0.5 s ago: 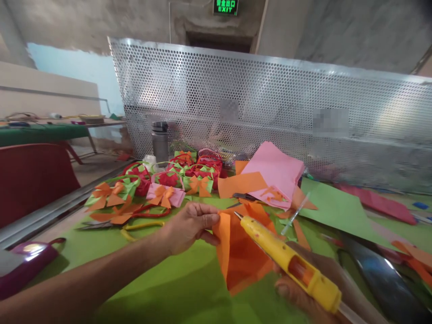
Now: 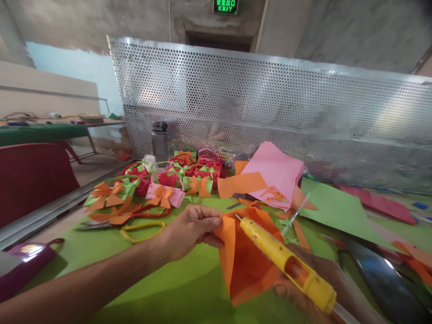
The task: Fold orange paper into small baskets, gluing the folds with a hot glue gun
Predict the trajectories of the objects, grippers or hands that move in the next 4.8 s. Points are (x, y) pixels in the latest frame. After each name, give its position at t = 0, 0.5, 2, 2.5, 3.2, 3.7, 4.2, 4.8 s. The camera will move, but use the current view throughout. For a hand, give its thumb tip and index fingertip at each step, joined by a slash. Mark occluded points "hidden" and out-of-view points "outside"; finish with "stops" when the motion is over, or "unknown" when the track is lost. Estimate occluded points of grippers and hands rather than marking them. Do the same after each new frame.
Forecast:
yellow hot glue gun: hidden (281, 260) (279, 269) (277, 268) stops

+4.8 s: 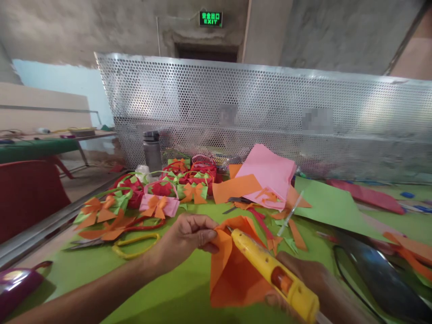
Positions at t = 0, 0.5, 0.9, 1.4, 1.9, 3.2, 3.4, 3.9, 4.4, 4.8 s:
folded orange paper basket: (236, 266) (236, 243) (224, 206) (241, 230) (240, 253) (238, 252) (240, 261) (241, 265) (242, 265) (242, 262)
yellow hot glue gun: (271, 269) (259, 247) (251, 234) (249, 318) stops
left hand: (220, 235)/(222, 236) (215, 219)/(213, 220) (199, 197)/(200, 195) (215, 219)/(221, 221) (236, 248)/(241, 236) (230, 246)/(223, 251) (230, 244)/(224, 243) (229, 239)/(234, 254) (226, 237)/(237, 242) (226, 239)/(237, 241)

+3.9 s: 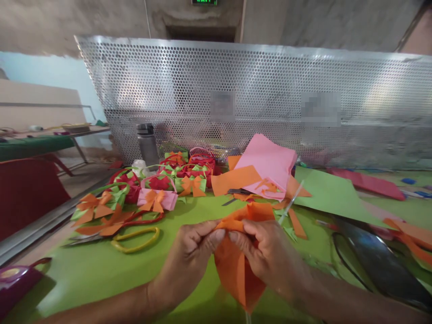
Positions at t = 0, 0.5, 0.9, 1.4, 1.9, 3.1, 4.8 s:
folded orange paper basket: (239, 257) (240, 257) (240, 254) (241, 260) (240, 257) (241, 258) (235, 242)
left hand: (226, 232)/(232, 246) (223, 231)/(235, 234) (223, 232)/(235, 234) (231, 236)/(240, 240) (228, 234)/(240, 226) (231, 235)/(241, 233) (223, 224)/(219, 241)
right hand: (230, 232)/(244, 249) (230, 232)/(246, 252) (229, 231)/(241, 250) (229, 234)/(246, 254) (229, 230)/(240, 249) (229, 230)/(244, 251) (231, 248)/(249, 257)

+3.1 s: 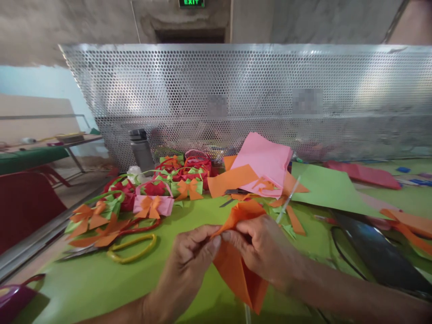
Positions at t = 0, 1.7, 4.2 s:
folded orange paper basket: (238, 261) (232, 245) (199, 193)
yellow hot glue gun: (244, 314) (244, 314) (261, 176)
left hand: (226, 239)/(236, 236) (219, 227)/(215, 245) (186, 192)/(188, 193)
right hand: (225, 233)/(241, 253) (229, 250)/(247, 259) (270, 187)/(273, 184)

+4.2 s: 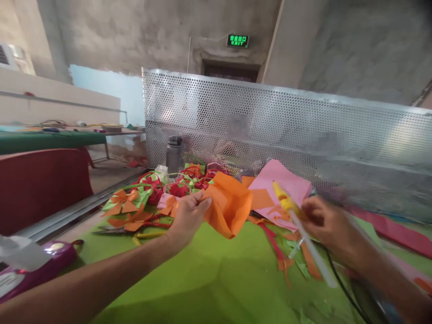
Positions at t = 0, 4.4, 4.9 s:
folded orange paper basket: (227, 204) (255, 278) (231, 196)
yellow hot glue gun: (288, 203) hidden (279, 232)
left hand: (218, 200)/(217, 202) (240, 249)/(239, 237) (218, 194)/(215, 182)

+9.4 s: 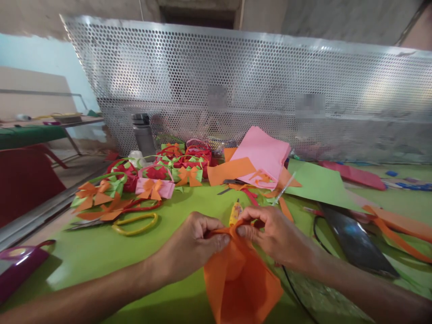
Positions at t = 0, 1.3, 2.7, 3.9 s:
folded orange paper basket: (240, 277) (232, 247) (224, 251) (243, 262)
left hand: (230, 237)/(213, 252) (234, 226)/(242, 231) (230, 219)/(237, 230) (225, 221)/(223, 237)
right hand: (238, 229)/(239, 234) (240, 225)/(230, 203) (231, 229)/(222, 211) (232, 221)/(240, 223)

